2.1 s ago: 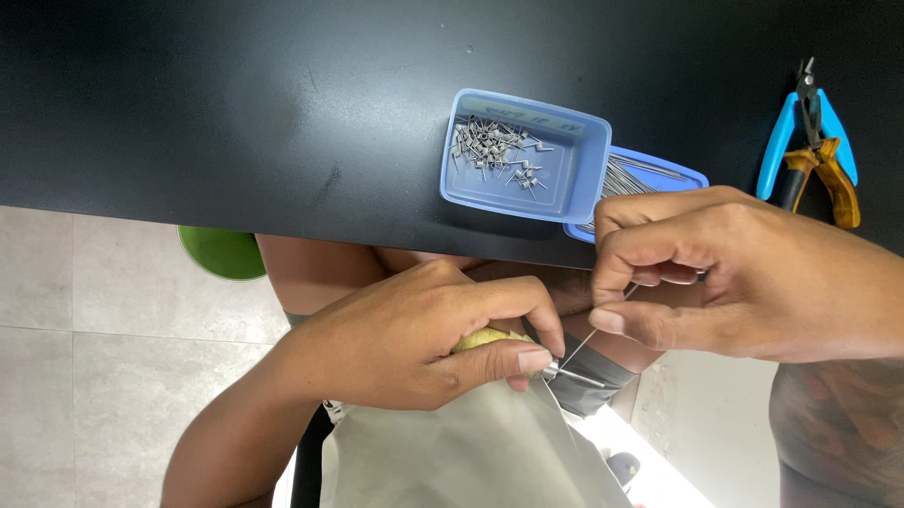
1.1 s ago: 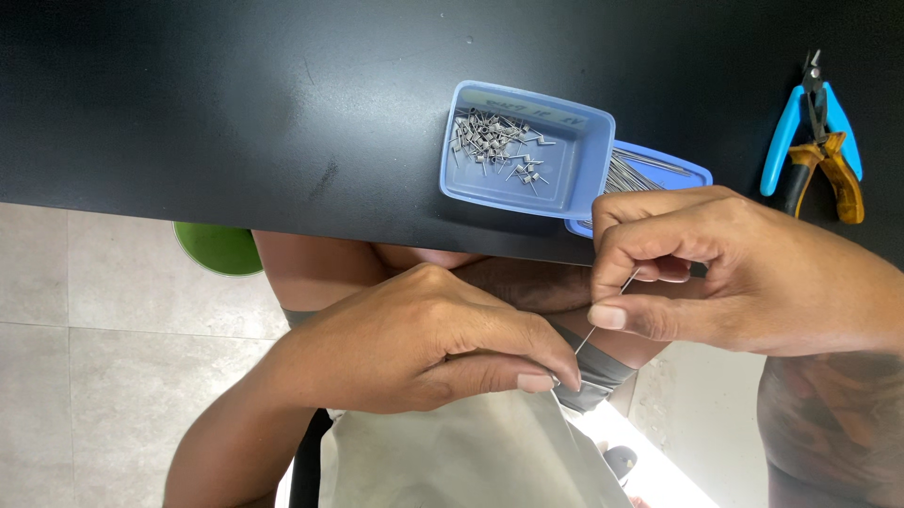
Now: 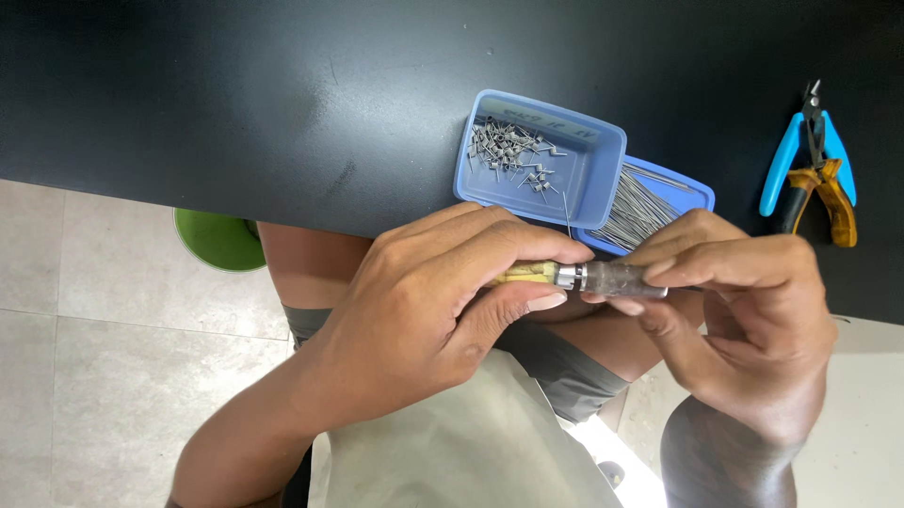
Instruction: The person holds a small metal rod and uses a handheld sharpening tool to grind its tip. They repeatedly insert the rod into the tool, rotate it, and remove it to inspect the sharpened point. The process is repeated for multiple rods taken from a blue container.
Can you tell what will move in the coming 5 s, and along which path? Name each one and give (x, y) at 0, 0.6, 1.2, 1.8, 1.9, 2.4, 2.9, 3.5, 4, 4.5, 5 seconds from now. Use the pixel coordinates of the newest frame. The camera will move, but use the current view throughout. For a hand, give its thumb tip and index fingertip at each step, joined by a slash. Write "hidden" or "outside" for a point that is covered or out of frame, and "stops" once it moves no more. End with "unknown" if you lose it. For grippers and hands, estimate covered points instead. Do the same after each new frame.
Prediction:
yellow-handled tool with metal shaft: (530, 272) (546, 278) (564, 265) (587, 272) (534, 258) (531, 256) (532, 258) (525, 241) (407, 152) (515, 293) (534, 345)
brown metal cylindrical tool: (621, 279) (642, 291) (632, 267) (646, 271) (641, 268) (641, 270) (646, 270) (637, 263) hidden hidden hidden
thin metal rod: (568, 223) hidden hidden (588, 305) (595, 309) (602, 296) (599, 289) (599, 264) (483, 145) hidden hidden
left hand: (552, 282)/(578, 253) (571, 287)/(596, 269) (549, 256)/(575, 256) (566, 259)/(600, 258) (570, 252)/(614, 254) (562, 254)/(609, 252) (572, 259)/(612, 251) (586, 256)/(533, 221) (478, 103)/(414, 126) (540, 300)/(545, 292) (583, 359)/(599, 360)
right hand: (624, 307)/(657, 278) (648, 302)/(685, 283) (636, 284)/(668, 254) (668, 284)/(657, 267) (667, 289)/(645, 273) (668, 302)/(653, 257) (661, 306)/(661, 242) (644, 276)/(639, 268) (665, 219)/(672, 207) (682, 223)/(694, 222) (670, 343)/(649, 342)

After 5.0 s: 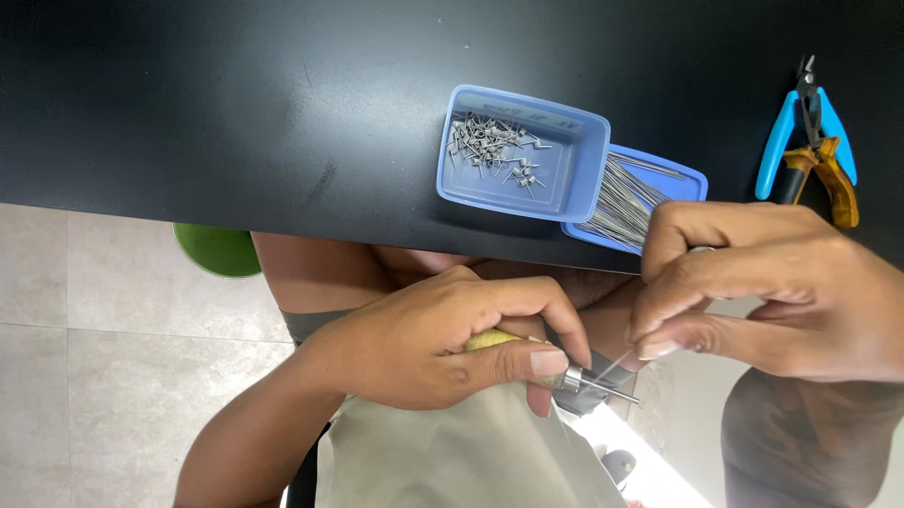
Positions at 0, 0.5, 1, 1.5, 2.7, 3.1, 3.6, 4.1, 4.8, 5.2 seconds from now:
yellow-handled tool with metal shaft: (514, 347) (526, 362) (521, 311) (514, 289) (510, 265) (521, 265) (514, 261) (519, 264) (477, 239) (357, 157)
brown metal cylindrical tool: hidden hidden (748, 192) (663, 278) (623, 272) (628, 274) (632, 271) (637, 279) (650, 276) hidden
thin metal rod: (616, 363) (607, 360) (583, 263) (553, 220) (572, 319) (571, 307) (578, 296) (586, 293) (567, 259) (439, 139)
left hand: (562, 361)/(582, 359) (563, 399)/(593, 378) (555, 333)/(590, 325) (531, 299)/(565, 277) (546, 258)/(586, 254) (559, 269)/(597, 257) (554, 262)/(594, 255) (559, 266)/(596, 257) (549, 239)/(488, 218) (420, 95)/(358, 122)
right hand: (654, 339)/(634, 338) (632, 340)/(611, 337) (676, 257)/(703, 188) (648, 301)/(711, 252) (638, 297)/(633, 267) (653, 292)/(632, 281) (654, 299)/(643, 268) (669, 313)/(648, 267) (645, 297)/(654, 255) (659, 208)/(662, 188)

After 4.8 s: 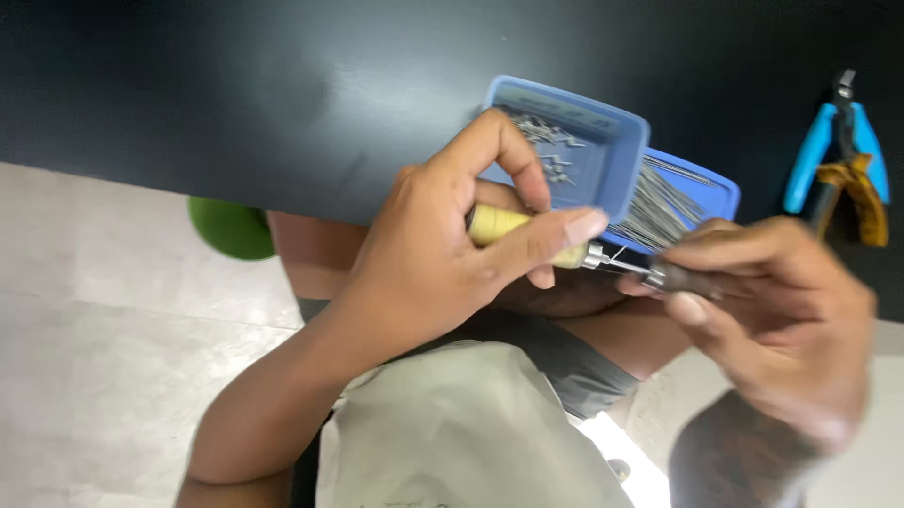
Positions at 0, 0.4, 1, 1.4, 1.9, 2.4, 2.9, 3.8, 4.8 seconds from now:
yellow-handled tool with metal shaft: (520, 230) (404, 141) (546, 307) (541, 323) (538, 337) (534, 310) (531, 281) (589, 286) (551, 260)
brown metal cylindrical tool: (684, 279) hidden hidden hidden hidden hidden (682, 299) (652, 281) (659, 276)
thin metal rod: (612, 255) (487, 127) hidden hidden hidden hidden hidden hidden hidden
thin metal rod: hidden hidden (674, 211) (648, 351) (623, 337) (637, 328) (585, 210) hidden (616, 311)
left hand: (596, 233)/(531, 210) (472, 81)/(408, 104) (568, 324)/(591, 313) (589, 344)/(603, 341) (585, 365)/(589, 356) (586, 384)/(613, 379) (551, 299)/(581, 283) (597, 278)/(602, 268) (574, 258)/(628, 259)
right hand: (677, 300)/(689, 259) (692, 213)/(694, 193) (696, 221)/(704, 220) (676, 331)/(668, 325) (621, 349)/(623, 356) (629, 349)/(627, 351) (656, 332)/(669, 278) (668, 297)/(661, 279) (675, 308)/(676, 266)

